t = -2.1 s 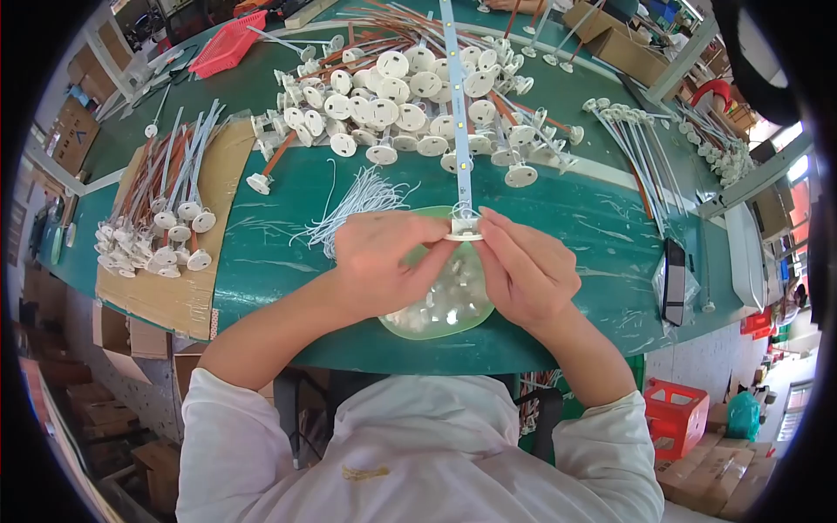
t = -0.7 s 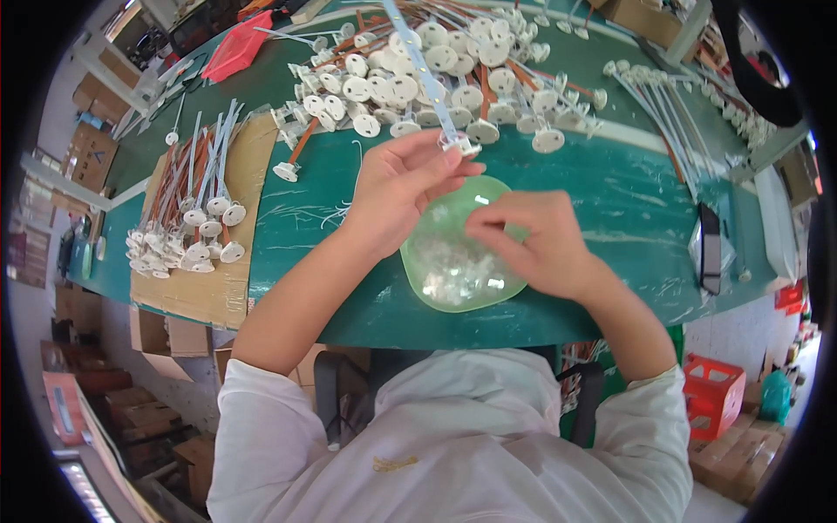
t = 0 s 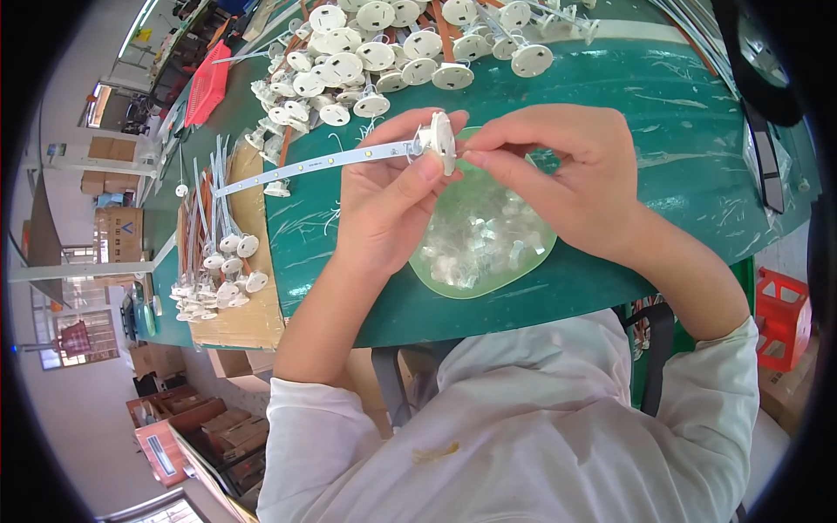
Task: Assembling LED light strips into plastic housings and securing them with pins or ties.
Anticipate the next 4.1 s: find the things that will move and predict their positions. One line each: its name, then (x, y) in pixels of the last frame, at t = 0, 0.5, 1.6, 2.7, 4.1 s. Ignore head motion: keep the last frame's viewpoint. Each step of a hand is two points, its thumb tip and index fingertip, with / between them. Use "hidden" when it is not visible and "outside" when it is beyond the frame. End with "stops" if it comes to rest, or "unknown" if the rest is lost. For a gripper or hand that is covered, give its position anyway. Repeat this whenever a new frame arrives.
LED strip with round white end cap: (337, 160) (353, 141) (355, 158) (152, 161) hidden
left hand: (429, 162)/(431, 105) (419, 142)/(435, 113) (412, 176)/(438, 125) (205, 165)/(213, 149) (247, 392)/(232, 368)
right hand: (487, 156)/(481, 144) (477, 169)/(462, 156) (484, 177)/(478, 163) (514, 170)/(514, 164) (495, 191)/(494, 192)

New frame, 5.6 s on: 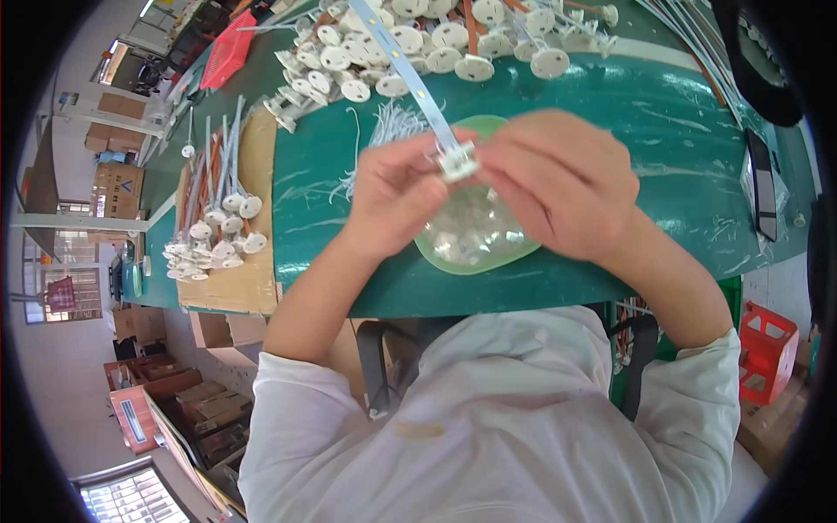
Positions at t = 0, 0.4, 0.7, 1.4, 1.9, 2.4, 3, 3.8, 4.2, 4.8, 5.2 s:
LED strip with round white end cap: (408, 76) (314, 79) (316, 83) (330, 143) (345, 172) (347, 160) (335, 191) (352, 165) (266, 143) hidden hidden
left hand: (434, 182)/(464, 130) (427, 144)/(420, 100) (430, 155)/(424, 106) (444, 186)/(432, 115) (454, 202)/(434, 127) (443, 200)/(434, 131) (463, 219)/(438, 148) (448, 211)/(434, 148) (426, 183)/(401, 135) (196, 243)/(180, 250) (307, 89)/(292, 58)
right hand: (488, 173)/(487, 156) (507, 214)/(492, 203) (499, 206)/(491, 199) (495, 144)/(481, 134) (479, 183)/(472, 168) (479, 189)/(471, 177) (488, 195)/(477, 186) (483, 196)/(475, 186) (483, 193)/(477, 175) (484, 217)/(462, 199) (507, 262)/(490, 258)

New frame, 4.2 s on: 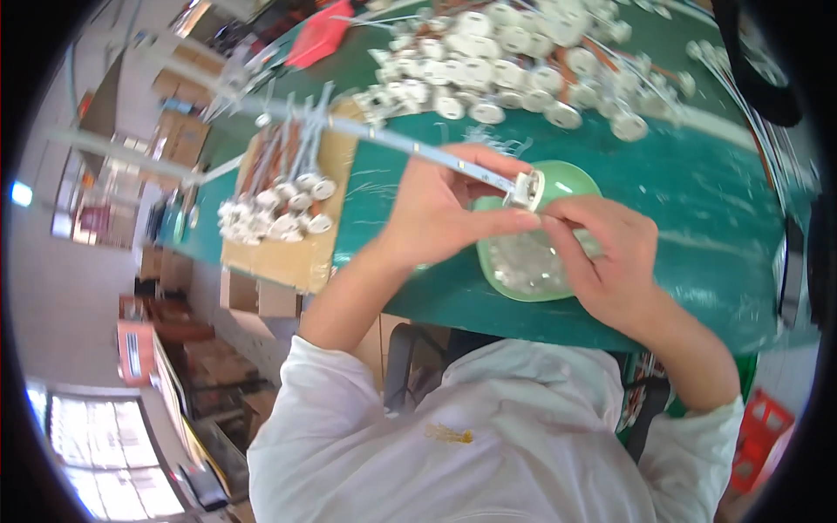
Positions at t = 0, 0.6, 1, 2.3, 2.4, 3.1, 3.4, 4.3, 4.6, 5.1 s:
LED strip with round white end cap: hidden hidden hidden (547, 67) (523, 83) (529, 99) (546, 104) (658, 137) (677, 185) (674, 206)
left hand: (506, 205)/(492, 156) (257, 207)/(238, 210) (405, 90)/(394, 57) (535, 187)/(536, 139) (534, 189)/(545, 139) (541, 229)/(564, 183) (536, 212)/(568, 162) (668, 189)/(664, 183) (672, 200)/(661, 193) (661, 227)/(664, 187)
right hand: (553, 224)/(553, 208) (548, 247)/(535, 226) (559, 292)/(546, 284) (579, 191)/(584, 169) (571, 200)/(576, 180) (583, 216)/(582, 197) (582, 208)/(580, 191) (692, 212)/(689, 198) (708, 200)/(712, 186) (689, 186)/(688, 176)

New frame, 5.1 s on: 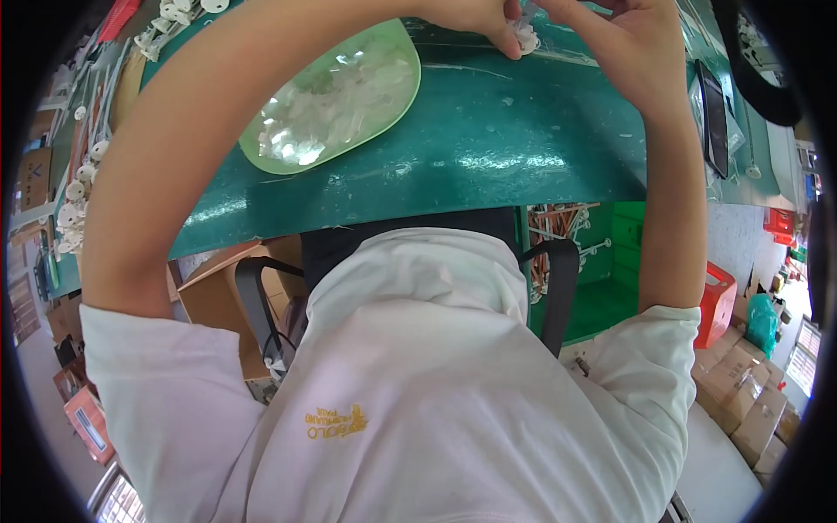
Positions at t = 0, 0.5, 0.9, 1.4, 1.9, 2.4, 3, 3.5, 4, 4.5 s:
LED strip with round white end cap: (526, 18) (546, 8) (586, 2) (637, 7) hidden hidden hidden hidden hidden hidden
left hand: (511, 48)/(507, 3) (514, 48)/(513, 12) (510, 46)/(512, 18) (518, 45)/(518, 18) unknown
right hand: outside (556, 11)/(559, 1) (547, 28)/(549, 20) (560, 24)/(556, 19) unknown

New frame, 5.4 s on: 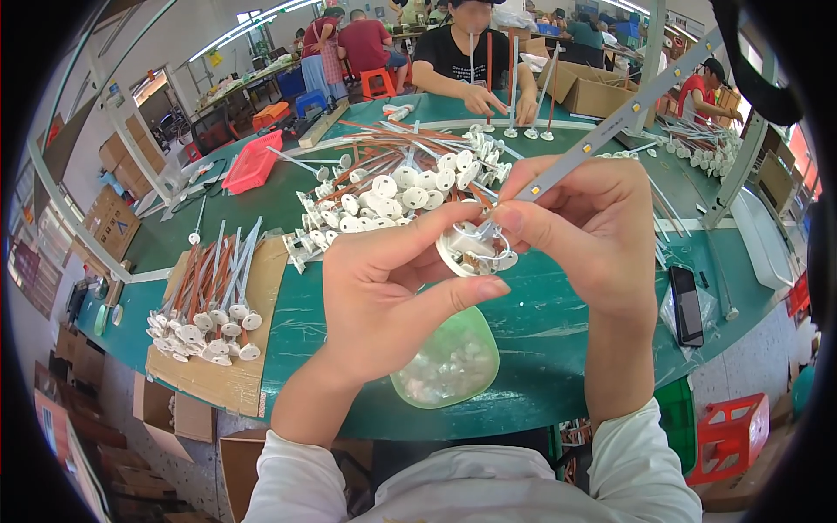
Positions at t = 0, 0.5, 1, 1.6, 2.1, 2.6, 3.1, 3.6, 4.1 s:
LED strip with round white end cap: (602, 135) (564, 111) (484, 113) (445, 87) (407, 81) (354, 98) (380, 119) (357, 76) (337, 100)
left hand: (493, 288)/(484, 203) (473, 261)/(486, 198) (455, 261)/(477, 218) (419, 190)/(440, 172) (408, 211)/(423, 177) (393, 220)/(403, 184) (426, 233)/(428, 192) (413, 175)/(421, 133) (370, 156)/(395, 120)
right hand: (502, 212)/(504, 199) (502, 192)/(498, 168) (475, 193)/(467, 184) (457, 361)/(446, 355) (441, 356)/(435, 344) (439, 342)/(437, 332) (452, 340)/(451, 338) (450, 245)/(442, 233) (442, 223)/(439, 208)

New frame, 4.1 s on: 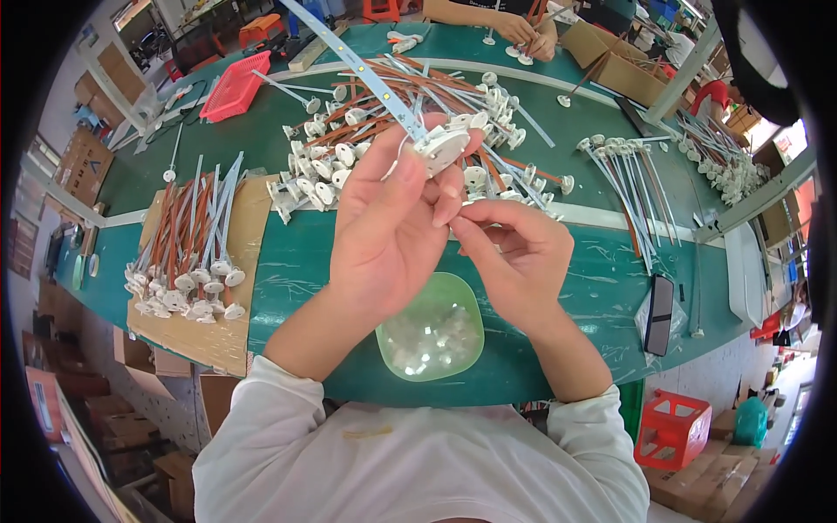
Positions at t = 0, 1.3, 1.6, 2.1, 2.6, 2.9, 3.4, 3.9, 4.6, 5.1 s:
LED strip with round white end cap: (360, 69) (375, 90) (408, 106) (396, 143) (392, 138) (395, 130) (386, 206) (342, 181) (316, 206) (432, 329)
small clear plastic insert: (451, 220) (530, 224) (517, 228) (491, 219) (496, 219) hidden hidden hidden hidden hidden
left hand: (399, 156)/(434, 105) (484, 251)/(478, 176) (469, 222)/(474, 149) (466, 219)/(482, 146) (484, 230)/(490, 160) (469, 214)/(481, 153) (480, 206)/(468, 141) (484, 232)/(486, 162) (490, 229)/(497, 173) (470, 205)/(497, 168)
right hand: (461, 222)/(460, 205) (550, 228)/(561, 220) (540, 234)/(549, 228) (517, 227)/(521, 218) (513, 228)/(518, 213) (495, 217)/(505, 203) (502, 207)/(520, 189) (518, 235)/(520, 221) (512, 221)/(523, 204) (510, 209)/(515, 198)

